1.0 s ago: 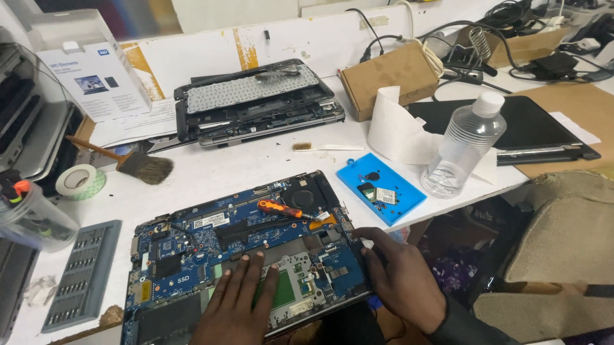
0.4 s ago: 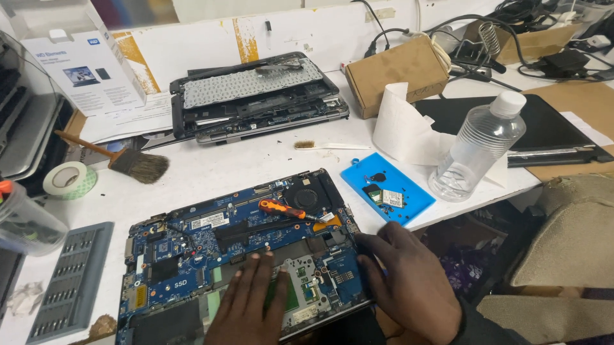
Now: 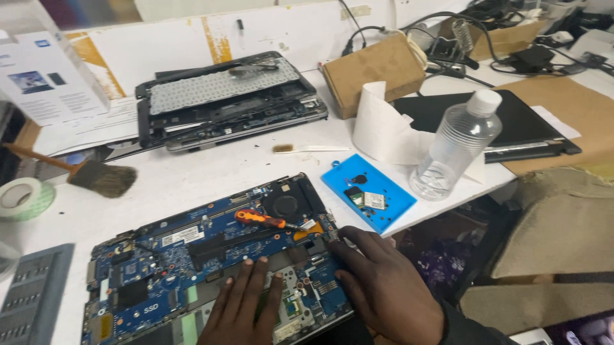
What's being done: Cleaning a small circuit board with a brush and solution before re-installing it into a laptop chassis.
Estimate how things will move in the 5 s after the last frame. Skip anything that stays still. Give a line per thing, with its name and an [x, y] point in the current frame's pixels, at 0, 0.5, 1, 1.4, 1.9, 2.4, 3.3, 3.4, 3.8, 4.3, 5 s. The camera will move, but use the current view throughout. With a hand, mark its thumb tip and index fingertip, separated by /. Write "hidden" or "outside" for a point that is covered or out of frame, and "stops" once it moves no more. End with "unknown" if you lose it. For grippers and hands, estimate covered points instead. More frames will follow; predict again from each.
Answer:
orange and red screwdriver: [265, 220] [265, 220] [265, 220] [265, 220] [265, 220] [254, 220] [301, 253] [307, 250] [320, 245] [346, 183] [340, 161]
tiny screw: hidden hidden hidden hidden hidden hidden [286, 297] [288, 296] [297, 289] [317, 231] [323, 203]
left hand: [297, 324]/[282, 275] outside/[284, 277] [297, 334]/[287, 279] [282, 324]/[282, 279] [289, 301]/[298, 288] [244, 310]/[248, 303] [278, 304]/[286, 303] [282, 306]/[290, 306] [295, 300]/[304, 300] [316, 235]/[322, 242] [321, 204]/[326, 207]
right hand: [337, 274]/[328, 244] [399, 188]/[391, 183] [396, 191]/[393, 192] [382, 185]/[386, 183] [300, 290]/[308, 260] [260, 229]/[258, 214] [302, 255]/[299, 207] [306, 253]/[305, 205] [322, 250]/[318, 202] [351, 187]/[357, 130] [334, 162]/[345, 131]

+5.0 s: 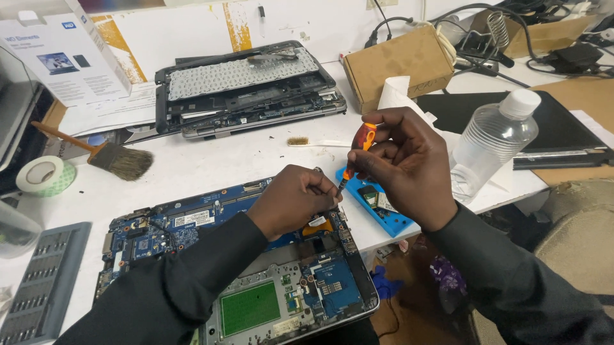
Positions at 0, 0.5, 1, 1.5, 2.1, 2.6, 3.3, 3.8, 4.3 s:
orange and red screwdriver: [357, 155] [346, 167] [340, 176] [340, 174] [344, 176] [342, 179] [333, 184] [339, 183] [341, 184]
left hand: [334, 199]/[338, 202] [332, 211]/[335, 213] [330, 211]/[332, 212] [329, 211]/[334, 215] [325, 210]/[335, 215] [322, 210]/[337, 208] [333, 310]/[317, 327] [342, 329]/[336, 308] [349, 325]/[336, 304]
right hand: [350, 156]/[364, 124] [340, 175]/[347, 145] [336, 185]/[337, 162] [342, 183]/[340, 156] [345, 189]/[346, 164] [341, 188]/[345, 165] [341, 184]/[336, 166] [335, 187]/[345, 168] [334, 184]/[347, 178]

